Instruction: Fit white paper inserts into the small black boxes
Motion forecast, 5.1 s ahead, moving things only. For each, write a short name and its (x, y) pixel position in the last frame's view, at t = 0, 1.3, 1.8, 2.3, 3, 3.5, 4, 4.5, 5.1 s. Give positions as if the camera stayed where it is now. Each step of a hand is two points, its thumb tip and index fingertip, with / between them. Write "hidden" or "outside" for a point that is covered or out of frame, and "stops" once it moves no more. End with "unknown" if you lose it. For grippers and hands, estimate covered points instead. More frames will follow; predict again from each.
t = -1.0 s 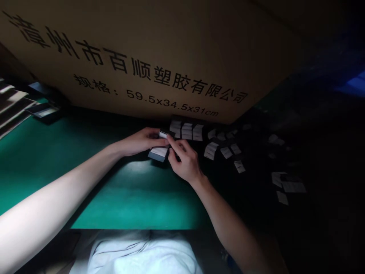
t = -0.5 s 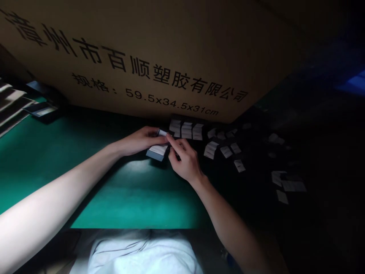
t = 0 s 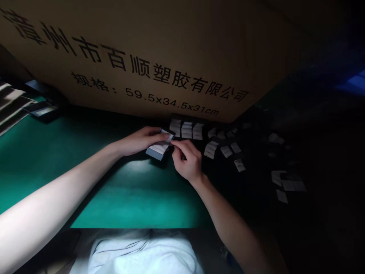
small black box with white inserts: (159, 146) (162, 147) (163, 150) (178, 176) (253, 165) (251, 169) stops
small black hinged box: (44, 110) (44, 110) (44, 110) (44, 110) (44, 110) (44, 110) (42, 109) (70, 118) (136, 146)
small black hinged box: hidden hidden hidden hidden hidden hidden (261, 160) (206, 161) (154, 144)
right hand: (178, 147)/(169, 144) (168, 152)/(164, 150) (156, 162)/(161, 150) (173, 187)/(176, 176) (255, 175)/(255, 168) (259, 165)/(255, 156) (253, 161)/(250, 156) (206, 175)/(195, 172) (156, 161)/(142, 157)

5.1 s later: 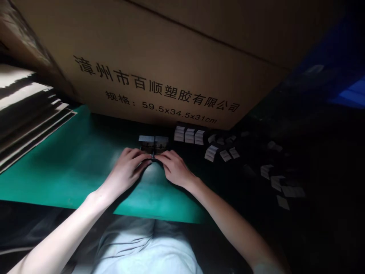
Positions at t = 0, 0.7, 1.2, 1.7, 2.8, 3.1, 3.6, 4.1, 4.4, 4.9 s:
small black hinged box: (147, 147) (105, 158) (116, 158) (119, 161) (159, 131) (158, 131) (159, 131) (165, 141) (165, 145) (168, 142)
small black hinged box: (161, 146) (93, 121) (92, 116) stops
white paper insert: (283, 202) (283, 202) (283, 202) (283, 202) (283, 202) (280, 198) (285, 189) (172, 144) (170, 145) (165, 146)
left hand: (149, 161)/(152, 159) (112, 174)/(115, 173) (119, 174)/(120, 172) (121, 172)/(111, 169) (169, 142)/(160, 122) (168, 141)/(158, 120) (169, 141)/(159, 121) (173, 154)/(172, 132) (173, 152)/(174, 130) (167, 146)/(173, 130)
right hand: (162, 161)/(151, 158) (117, 140)/(100, 129) unknown

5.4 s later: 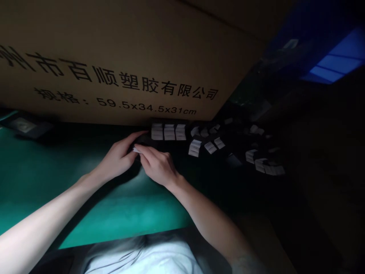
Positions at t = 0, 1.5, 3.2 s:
white paper insert: (137, 150) (140, 144) (141, 142)
right hand: (142, 153)/(131, 148) (147, 151)/(139, 141) (239, 134)/(239, 128)

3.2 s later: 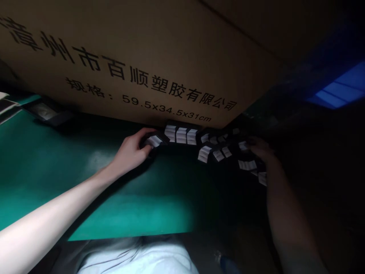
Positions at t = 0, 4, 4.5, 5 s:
right hand: (244, 144)/(245, 139) (73, 140)/(76, 143) (242, 140)/(237, 131) unknown

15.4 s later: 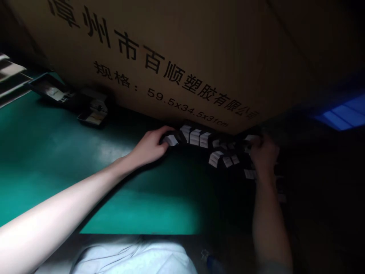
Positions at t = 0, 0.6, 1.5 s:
small black hinged box: (174, 139) (171, 136) (165, 134)
white paper insert: (172, 140) (170, 136) (168, 132)
left hand: (165, 144)/(177, 132) (166, 140)/(173, 126) (174, 130)/(171, 125)

